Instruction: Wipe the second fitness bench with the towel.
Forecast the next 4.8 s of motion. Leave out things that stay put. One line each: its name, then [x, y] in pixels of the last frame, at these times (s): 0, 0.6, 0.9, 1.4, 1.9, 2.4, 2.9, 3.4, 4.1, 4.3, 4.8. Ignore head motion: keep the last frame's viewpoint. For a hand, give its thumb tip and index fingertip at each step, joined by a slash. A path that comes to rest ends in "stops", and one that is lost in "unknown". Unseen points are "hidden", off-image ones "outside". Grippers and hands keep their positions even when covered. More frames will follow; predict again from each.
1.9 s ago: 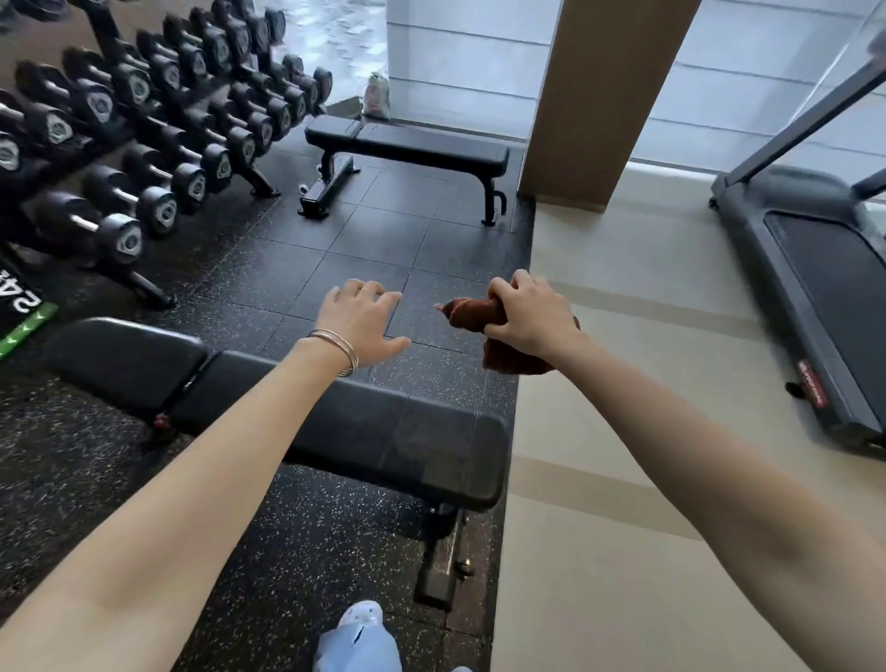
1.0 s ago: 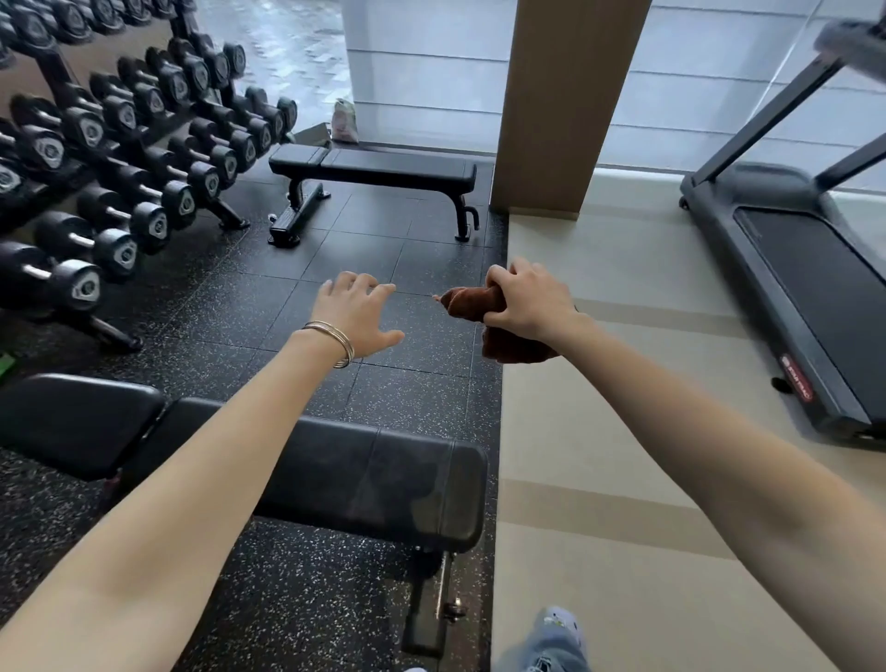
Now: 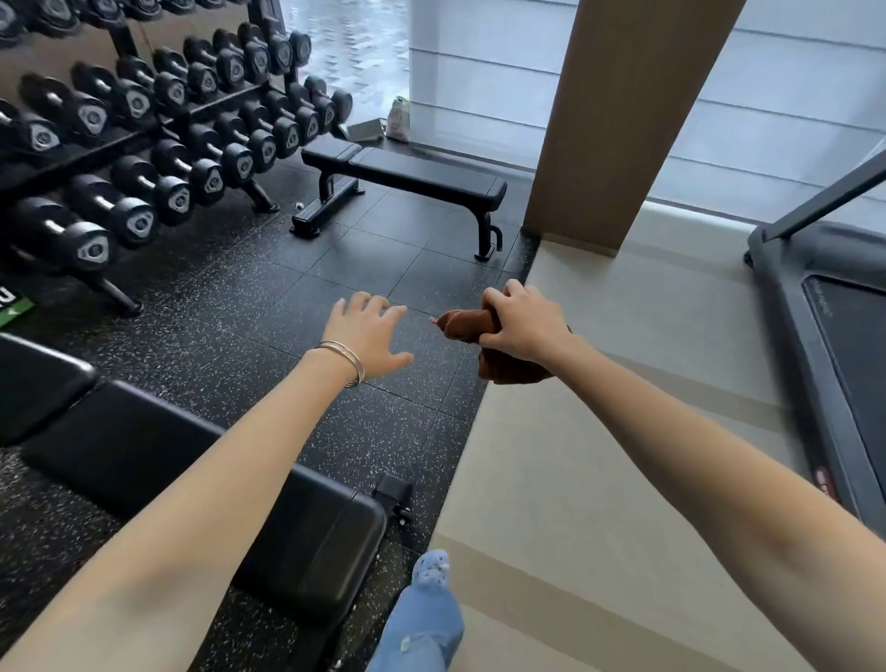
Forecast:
reddish-orange towel: [493, 341] [495, 235] [495, 215] [508, 168] [493, 145] [465, 106] [459, 90] [461, 86] [471, 103] [476, 124] [481, 170]
left hand: [412, 350]/[404, 299] [439, 232]/[433, 195] [440, 217]/[433, 186] [466, 174]/[455, 152] [457, 147]/[447, 129] [436, 105]/[433, 90] [431, 91]/[427, 78] [434, 83]/[431, 73] [454, 94]/[458, 91] [456, 116]/[461, 116] [463, 167]/[466, 163]
right hand: [476, 335]/[488, 307] [481, 227]/[492, 207] [482, 209]/[491, 192] [499, 165]/[503, 151] [485, 141]/[488, 131] [459, 102]/[463, 94] [452, 88]/[456, 81] [455, 83]/[458, 78] [467, 101]/[473, 99] [473, 122]/[478, 121] [480, 171]/[484, 168]

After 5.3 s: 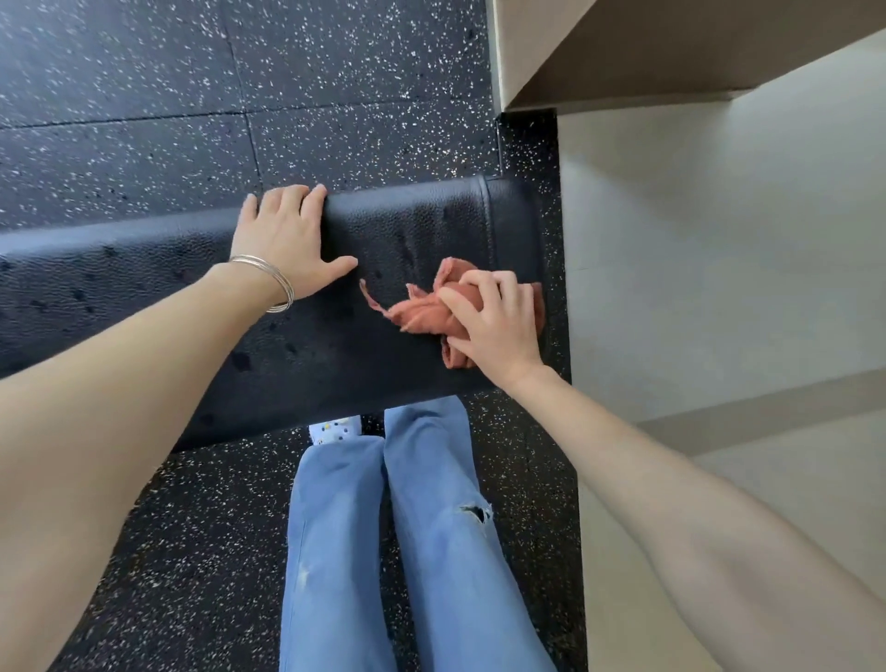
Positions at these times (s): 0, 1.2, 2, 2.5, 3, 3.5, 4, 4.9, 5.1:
reddish-orange towel: [457, 312] [493, 337] [435, 291] [316, 237] [320, 208] [437, 283] [473, 357] [411, 358] [358, 371]
left hand: [353, 255]/[317, 180] [388, 285]/[357, 182] [264, 298]/[242, 191] [206, 304]/[196, 195] [212, 306]/[189, 197] [254, 292]/[224, 194] [271, 303]/[245, 194] [271, 311]/[246, 195] [268, 310]/[246, 193]
right hand: [453, 339]/[449, 297] [488, 366]/[495, 317] [434, 319]/[430, 272] [301, 255]/[314, 219] [290, 203]/[318, 176] [434, 277]/[465, 273] [467, 375]/[491, 348] [403, 384]/[433, 359] [349, 390]/[363, 356]

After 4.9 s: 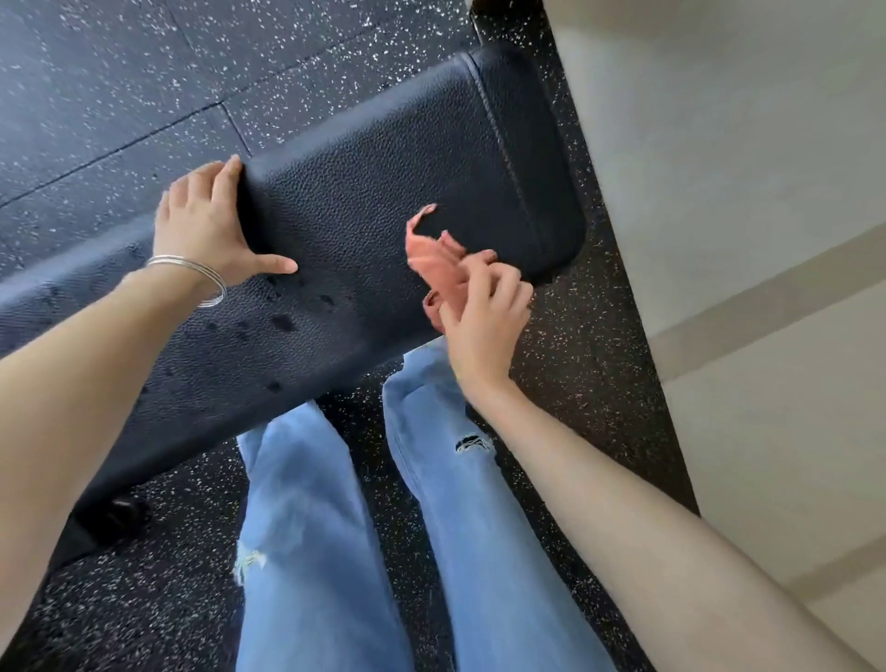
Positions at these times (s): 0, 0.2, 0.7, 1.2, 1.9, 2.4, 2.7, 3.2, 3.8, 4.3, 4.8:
reddish-orange towel: [446, 277] [396, 304] [299, 307] [251, 293] [161, 278] [146, 192] [195, 164] [170, 257] [192, 334] [174, 395] [165, 386]
left hand: [295, 268]/[234, 155] [292, 268]/[232, 153] [202, 300]/[154, 192] [157, 324]/[113, 213] [114, 346]/[53, 243] [113, 345]/[30, 246] [113, 343]/[23, 252] [109, 348]/[25, 256] [88, 355]/[14, 255] [68, 381]/[6, 273] [25, 401]/outside
right hand: [445, 306]/[468, 271] [393, 326]/[396, 287] [293, 330]/[303, 291] [235, 317]/[257, 282] [150, 310]/[148, 257] [129, 207]/[138, 140] [186, 167]/[190, 120] [189, 298]/[165, 236] [203, 369]/[192, 317] [160, 419]/[188, 384] [146, 399]/[176, 375]

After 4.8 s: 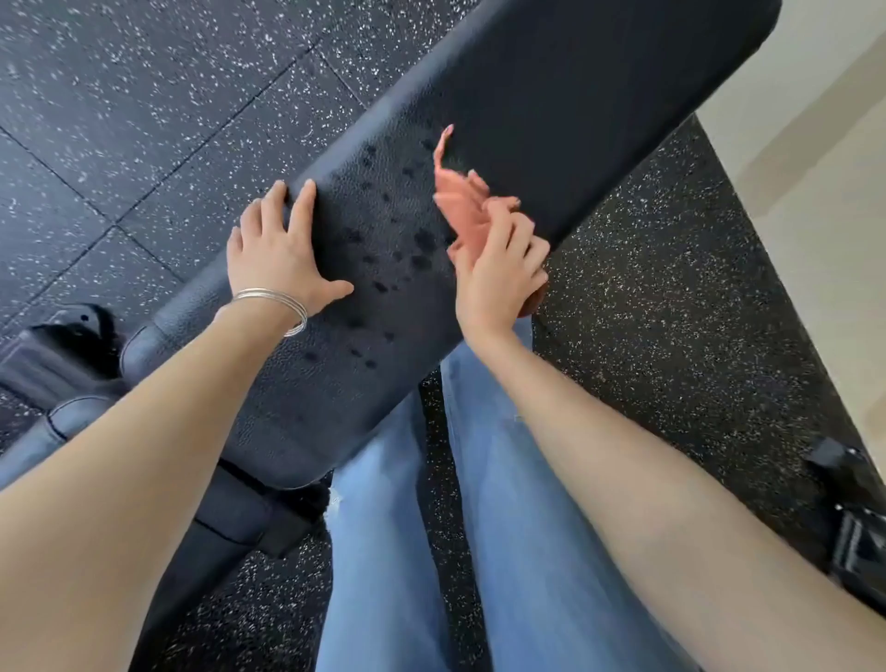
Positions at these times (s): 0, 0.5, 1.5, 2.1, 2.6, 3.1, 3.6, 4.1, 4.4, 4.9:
reddish-orange towel: [478, 229] [483, 195] [356, 211] [313, 160] [244, 212] [302, 162] [270, 282] [252, 292] [148, 343] [191, 345]
left hand: [349, 286]/[305, 179] [293, 326]/[239, 229] [294, 337]/[227, 237] [294, 336]/[201, 247] [278, 339]/[183, 276] [252, 347]/[160, 299] [199, 461]/[115, 405] [194, 487]/[108, 419] [188, 487]/[81, 424] [192, 483]/[80, 425]
right hand: [457, 252]/[490, 211] [474, 210]/[506, 184] [352, 233]/[350, 179] [308, 172]/[297, 121] [228, 230]/[216, 179] [289, 177]/[300, 126] [239, 290]/[246, 251] [229, 287]/[241, 254] [123, 370]/[120, 340] [164, 365]/[162, 341]

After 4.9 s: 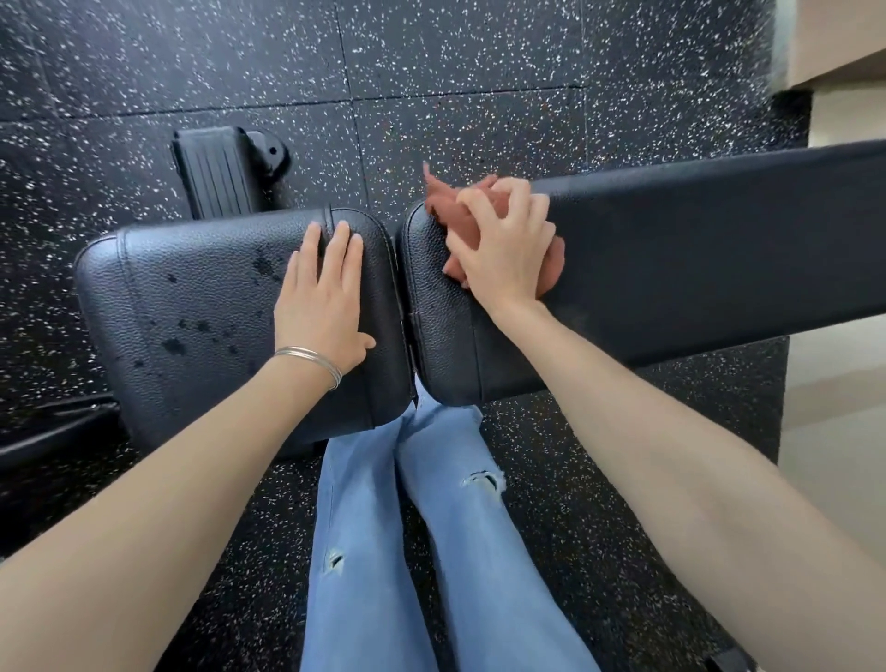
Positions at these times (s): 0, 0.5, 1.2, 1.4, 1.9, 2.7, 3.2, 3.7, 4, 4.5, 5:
reddish-orange towel: [485, 233] [496, 218] [499, 196] [608, 207] [441, 305] [460, 347] [491, 373] [498, 351] [520, 340] [419, 321] [339, 289]
left hand: [374, 340]/[349, 233] [368, 342]/[347, 234] [372, 341]/[347, 231] [371, 342]/[346, 233] [370, 343]/[346, 232] [370, 342]/[348, 236] [386, 401]/[360, 299] [381, 402]/[362, 312] [382, 401]/[363, 311] [350, 386]/[308, 307] [254, 404]/[195, 315]
right hand: [453, 234]/[463, 215] [458, 182]/[477, 182] [457, 171]/[475, 156] [602, 167]/[619, 166] [405, 307]/[424, 295] [424, 362]/[440, 343] [466, 391]/[472, 369] [472, 333]/[494, 328] [498, 336]/[515, 315] [386, 319]/[400, 293] [300, 294]/[311, 260]

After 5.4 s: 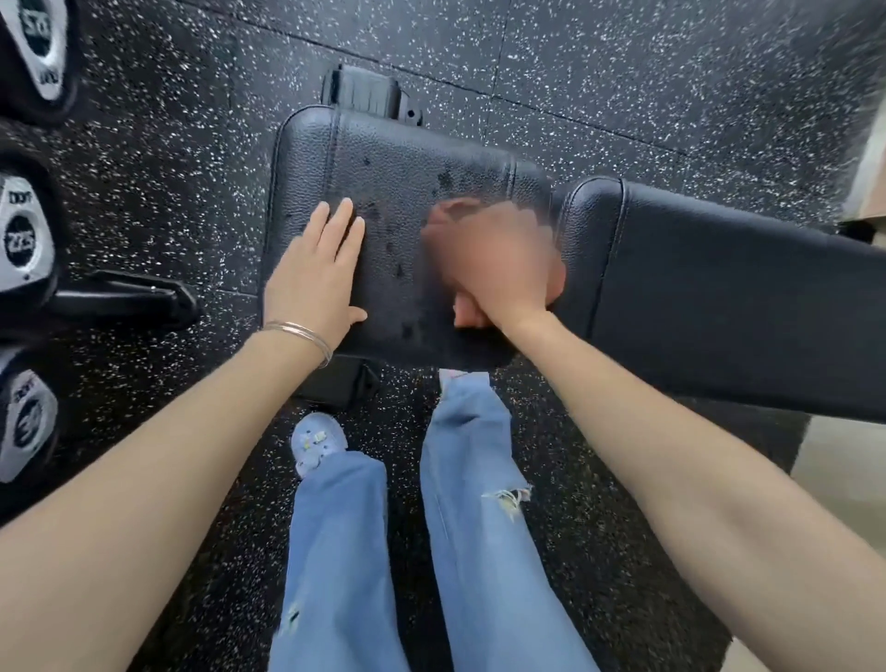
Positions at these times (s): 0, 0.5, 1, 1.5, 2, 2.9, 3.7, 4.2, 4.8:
reddish-orange towel: [485, 260] [435, 333] [432, 157] [477, 166] [301, 118] [310, 237] [329, 323] [352, 317] [442, 146]
left hand: [369, 308]/[353, 205] [329, 320]/[309, 222] [335, 303]/[303, 206] [337, 289]/[284, 191] [334, 292]/[268, 203] [269, 354]/[237, 276] [212, 191]/[211, 146] [244, 198]/[242, 153] [340, 202]/[269, 126]
right hand: [449, 260]/[465, 235] [399, 344]/[412, 320] [399, 143]/[423, 118] [458, 138]/[477, 127] [236, 99]/[254, 66] [268, 242]/[287, 206] [289, 334]/[300, 302] [328, 346]/[332, 305] [415, 127]/[440, 108]

